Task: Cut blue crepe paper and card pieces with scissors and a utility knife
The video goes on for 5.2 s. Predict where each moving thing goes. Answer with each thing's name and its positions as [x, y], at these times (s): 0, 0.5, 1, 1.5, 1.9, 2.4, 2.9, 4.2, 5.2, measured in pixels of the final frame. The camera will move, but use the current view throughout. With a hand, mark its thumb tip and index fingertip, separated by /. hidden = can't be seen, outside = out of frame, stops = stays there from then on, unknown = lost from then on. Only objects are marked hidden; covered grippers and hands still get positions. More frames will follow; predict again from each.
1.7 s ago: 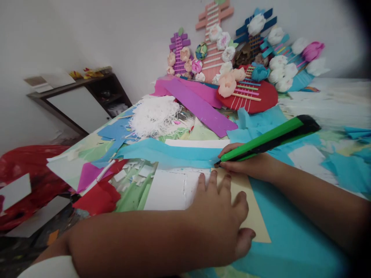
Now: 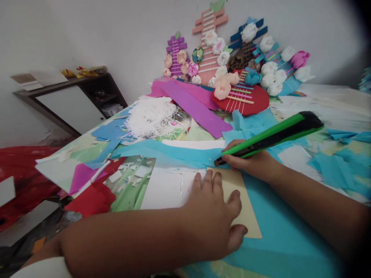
left hand: [247, 228]/[239, 192] [246, 230]/[239, 192] [246, 231]/[238, 192] [245, 230]/[239, 191] [245, 231]/[238, 192] [245, 232]/[238, 192] [247, 231]/[240, 192] [247, 232]/[238, 194] [253, 238]/[236, 195]
right hand: [222, 156]/[225, 156] [221, 157]/[224, 157] [220, 160]/[223, 160] [224, 158]/[223, 156] [223, 160]/[222, 157] [224, 161]/[223, 159] [226, 158]/[226, 158] [227, 157]/[228, 159] [228, 163]/[228, 162]

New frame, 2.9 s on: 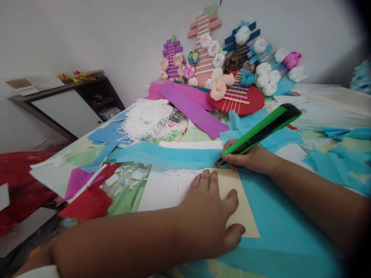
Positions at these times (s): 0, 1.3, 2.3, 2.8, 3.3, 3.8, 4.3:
left hand: [244, 231]/[237, 192] [244, 233]/[235, 194] [250, 238]/[234, 195] [250, 239]/[233, 196] [250, 238]/[234, 195] [251, 239]/[236, 194] [252, 239]/[243, 187]
right hand: [222, 158]/[222, 158] [223, 157]/[224, 159] [224, 163]/[225, 162] [229, 161]/[228, 161] [230, 160]/[228, 160] [234, 161]/[231, 161] [235, 163]/[232, 163]

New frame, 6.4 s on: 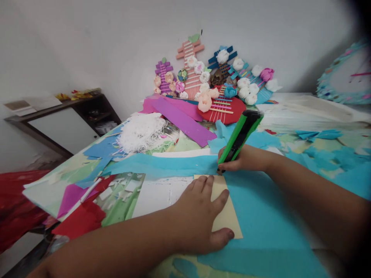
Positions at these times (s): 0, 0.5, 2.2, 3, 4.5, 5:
green and black utility knife: [240, 139] [237, 139] [268, 146] stops
pale yellow card piece: [222, 210] [222, 210] [222, 210] [222, 210] [211, 203] [205, 199]
left hand: [234, 236]/[228, 191] [234, 237]/[227, 192] [212, 197]/[197, 179] [214, 235]/[213, 219] [207, 222]/[203, 211] [223, 195]/[211, 165]
right hand: [220, 169]/[221, 170] [220, 169]/[222, 170] [229, 157]/[236, 162] stops

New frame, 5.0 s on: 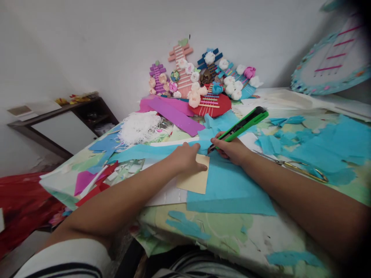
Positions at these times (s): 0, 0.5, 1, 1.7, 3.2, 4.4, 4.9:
green and black utility knife: [239, 128] [238, 129] [238, 135] [240, 131] [229, 131] stops
pale yellow card piece: [194, 175] [165, 180] [150, 169] stops
left hand: [207, 169]/[199, 149] [173, 155]/[175, 154] [209, 178]/[203, 167] [206, 181]/[203, 168] [207, 180]/[208, 161] stops
right hand: [211, 139]/[216, 142] [210, 142]/[215, 145] [207, 148]/[216, 149] [206, 148]/[215, 148] [205, 148]/[216, 151] stops

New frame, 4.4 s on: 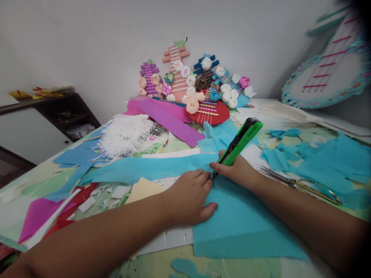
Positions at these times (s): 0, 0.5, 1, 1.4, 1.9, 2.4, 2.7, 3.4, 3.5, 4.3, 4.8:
right hand: [210, 165]/[223, 167] [212, 168]/[223, 169] [211, 171]/[223, 171] [214, 166]/[226, 168] [211, 170]/[224, 170] [211, 169]/[224, 172] [212, 167]/[224, 172] [210, 169]/[223, 171] [210, 169]/[223, 172] [215, 169]/[226, 173] [210, 174]/[223, 176]

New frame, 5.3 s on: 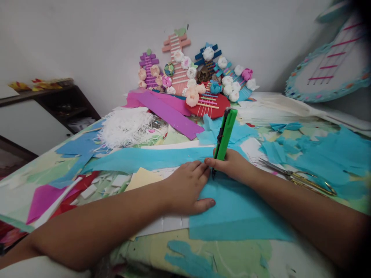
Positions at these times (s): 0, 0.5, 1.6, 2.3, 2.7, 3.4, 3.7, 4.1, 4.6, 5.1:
green and black utility knife: [224, 141] [226, 141] [233, 140] [226, 143] [227, 145] [230, 141] [229, 143] [229, 144] [233, 140] [227, 144]

